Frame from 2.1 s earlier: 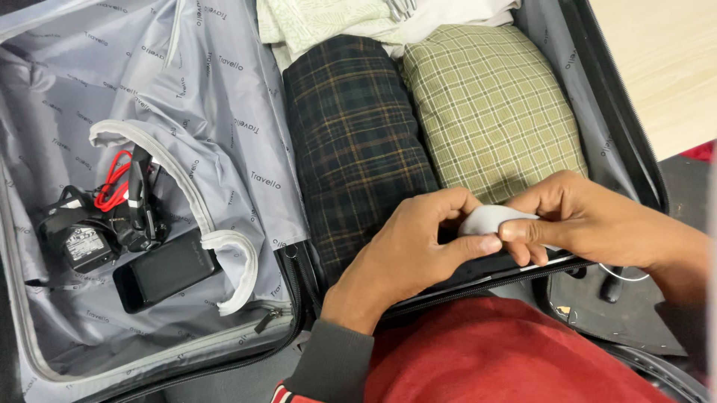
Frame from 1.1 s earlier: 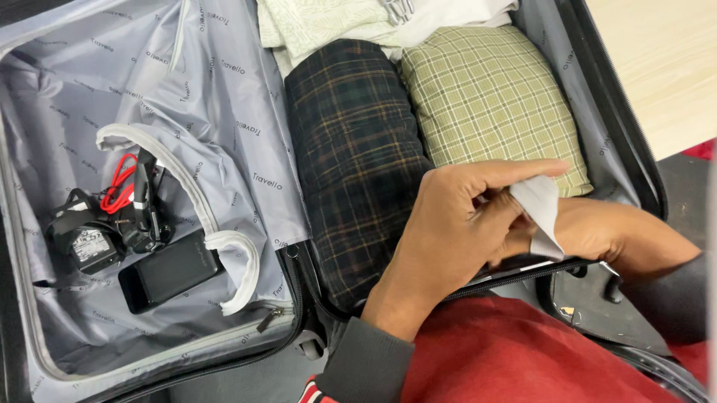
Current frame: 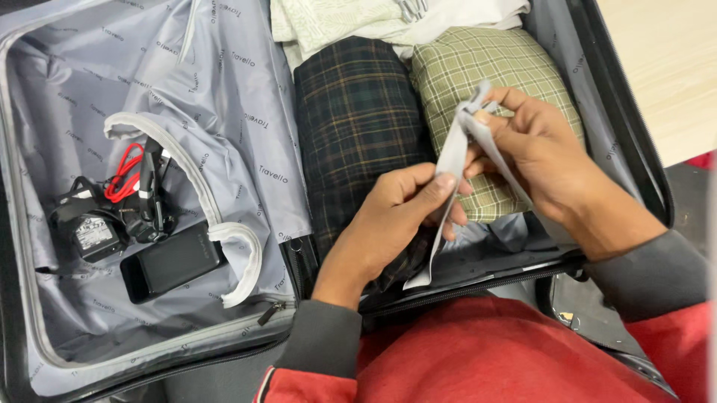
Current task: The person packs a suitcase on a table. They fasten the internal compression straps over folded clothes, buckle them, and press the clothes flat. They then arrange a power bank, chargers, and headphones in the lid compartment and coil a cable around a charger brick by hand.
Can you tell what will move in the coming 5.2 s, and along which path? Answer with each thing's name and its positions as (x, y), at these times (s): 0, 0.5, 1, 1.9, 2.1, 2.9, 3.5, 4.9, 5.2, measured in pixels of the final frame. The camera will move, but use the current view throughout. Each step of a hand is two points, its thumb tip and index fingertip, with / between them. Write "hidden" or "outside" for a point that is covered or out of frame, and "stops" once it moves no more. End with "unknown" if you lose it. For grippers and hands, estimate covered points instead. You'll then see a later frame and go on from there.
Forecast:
grey strap with socket buckle: (468, 125) (463, 121) (467, 134) (433, 183) (425, 164) (432, 103) (416, 85) stops
grey strap with pronged buckle: (412, 9) (412, 9) (412, 9) (412, 9) (412, 9) (412, 9) outside (394, 31) (399, 33)
left hand: (450, 178)/(469, 193) (465, 190)/(448, 147) (431, 173)/(452, 187) (463, 223)/(465, 239) (440, 193)/(454, 216) (414, 60)/(407, 61) outside (385, 14)/(394, 36) (392, 20)/(398, 36)
right hand: (479, 115)/(465, 99) (475, 128)/(462, 79) (470, 136)/(463, 98) (420, 185)/(409, 156) (418, 155)/(405, 133) (413, 114)/(427, 43) (400, 98)/(415, 44) (414, 87)/(418, 69) (413, 90)/(414, 77)

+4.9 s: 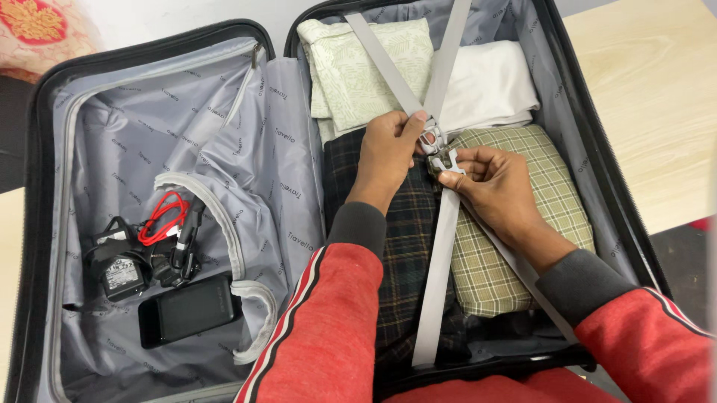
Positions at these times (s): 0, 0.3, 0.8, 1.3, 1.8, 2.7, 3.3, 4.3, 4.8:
grey strap with socket buckle: (447, 170) (446, 169) (448, 168) (449, 169) (449, 168) (445, 170) (445, 172) (459, 156) (502, 193)
grey strap with pronged buckle: (427, 127) (431, 128) (431, 128) (432, 130) (435, 132) (437, 138) (440, 145) (449, 127) (440, 116)
left hand: (423, 115)/(426, 130) (429, 120)/(431, 131) (428, 121)/(428, 137) (427, 122)/(426, 137) (432, 127)/(430, 139) (440, 135)/(429, 151) (441, 144)/(430, 157) (442, 120)/(438, 146) (419, 193)/(385, 154)
right hand: (444, 175)/(447, 160) (443, 177)/(442, 165) (443, 179)/(442, 166) (445, 176)/(446, 166) (446, 176)/(447, 165) (445, 174)/(451, 145) (445, 178)/(454, 145) (451, 162)/(448, 155) (493, 171)/(512, 137)

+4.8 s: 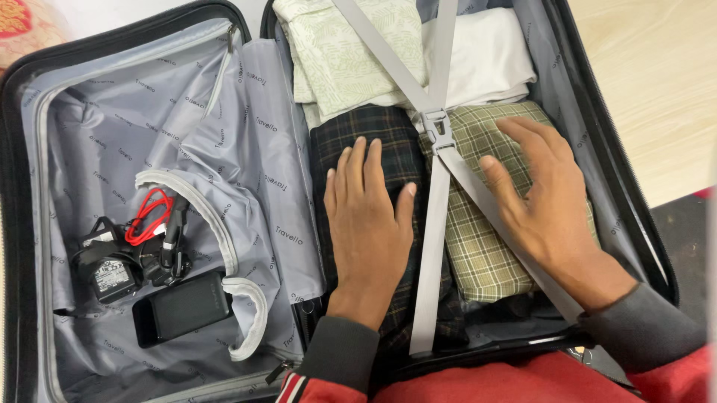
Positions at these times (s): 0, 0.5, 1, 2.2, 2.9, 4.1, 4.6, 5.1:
olive green checked garment: (504, 201) (504, 201) (523, 204) (526, 213) (512, 215) (478, 206) (482, 208) (488, 194)
left hand: (409, 186)/(372, 145) (412, 208)/(361, 163) (500, 119)/(483, 91) (485, 99)/(470, 119) (487, 109)/(481, 105) (463, 281)/(444, 241) (462, 283)/(413, 235) (457, 271)/(415, 199)
right hand: (486, 162)/(506, 124) (456, 193)/(478, 135) (507, 121)/(504, 89) (498, 91)/(520, 112) (498, 143)/(526, 112) (505, 261)/(565, 236) (526, 283)/(581, 204) (486, 307)/(491, 273)

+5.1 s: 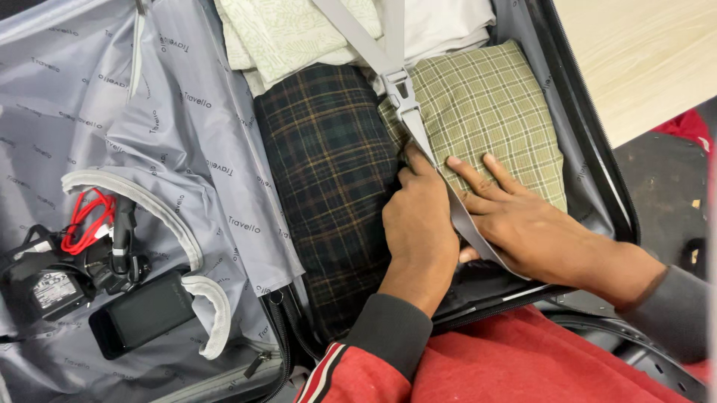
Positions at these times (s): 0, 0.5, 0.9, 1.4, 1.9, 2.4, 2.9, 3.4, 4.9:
olive green checked garment: (484, 140) (492, 151) (500, 170) (484, 159) (485, 158) (515, 179) stops
white folded garment: (439, 25) (439, 25) (439, 25) (439, 25) (439, 25) (439, 25) outside outside outside
left hand: (453, 227)/(404, 154) (480, 204)/(402, 120) (477, 256)/(408, 145) (483, 258)/(449, 146) (442, 217)/(426, 152) (433, 78)/(429, 62) (499, 32)/(469, 55) (480, 6)/(416, 16) outside
right hand: (483, 261)/(487, 227) (458, 221)/(443, 111) (511, 270)/(462, 140) (579, 253)/(504, 139) (574, 214)/(502, 131) (514, 56)/(527, 37) outside (486, 23)/(474, 27) (454, 23)/outside

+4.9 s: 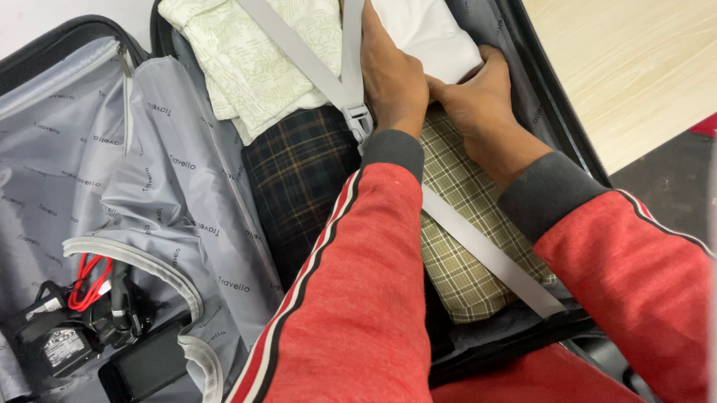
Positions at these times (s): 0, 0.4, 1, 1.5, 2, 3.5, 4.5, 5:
white folded garment: (429, 36) (428, 36) (405, 0) (409, 7) (380, 46) stops
dark plaid garment: (305, 190) (305, 190) (305, 190) (305, 190) (305, 190) (309, 245) (320, 225) (321, 223)
left hand: (395, 53)/(366, 1) (395, 55)/outside (407, 63)/(367, 35) (382, 127)/(371, 101) (312, 152)/(262, 106) (338, 245)/(265, 209) (352, 368)/(352, 361) (343, 352)/(344, 338)
right hand: (416, 74)/(478, 38) (434, 81)/(480, 22) (424, 66)/(447, 1) (396, 86)/(404, 36) (285, 164)/(284, 97) (321, 242)/(318, 180) (358, 355)/(361, 344) (338, 333)/(339, 313)

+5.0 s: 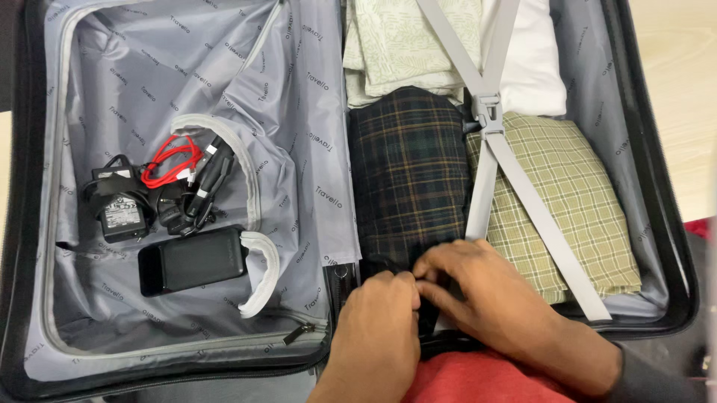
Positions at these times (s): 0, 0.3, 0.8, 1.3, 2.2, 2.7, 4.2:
dark plaid garment: (411, 190) (428, 209) (425, 216) (428, 223) (444, 209) stops
pale green patterned cloth: (412, 45) (412, 45) (412, 45) (412, 45) (418, 30) (421, 30) (435, 48)
left hand: (409, 309)/(412, 297) (406, 144)/(398, 104) (411, 100)/(403, 110) (410, 88)/(395, 115) (369, 56)/(382, 65) (360, 70)/(363, 75) (483, 149)/(418, 122)
right hand: (417, 288)/(420, 271) (415, 152)/(418, 101) (417, 100)/(420, 98) (416, 92)/(423, 96) (455, 52)/(456, 59) (449, 72)/(459, 77) (450, 136)/(479, 87)

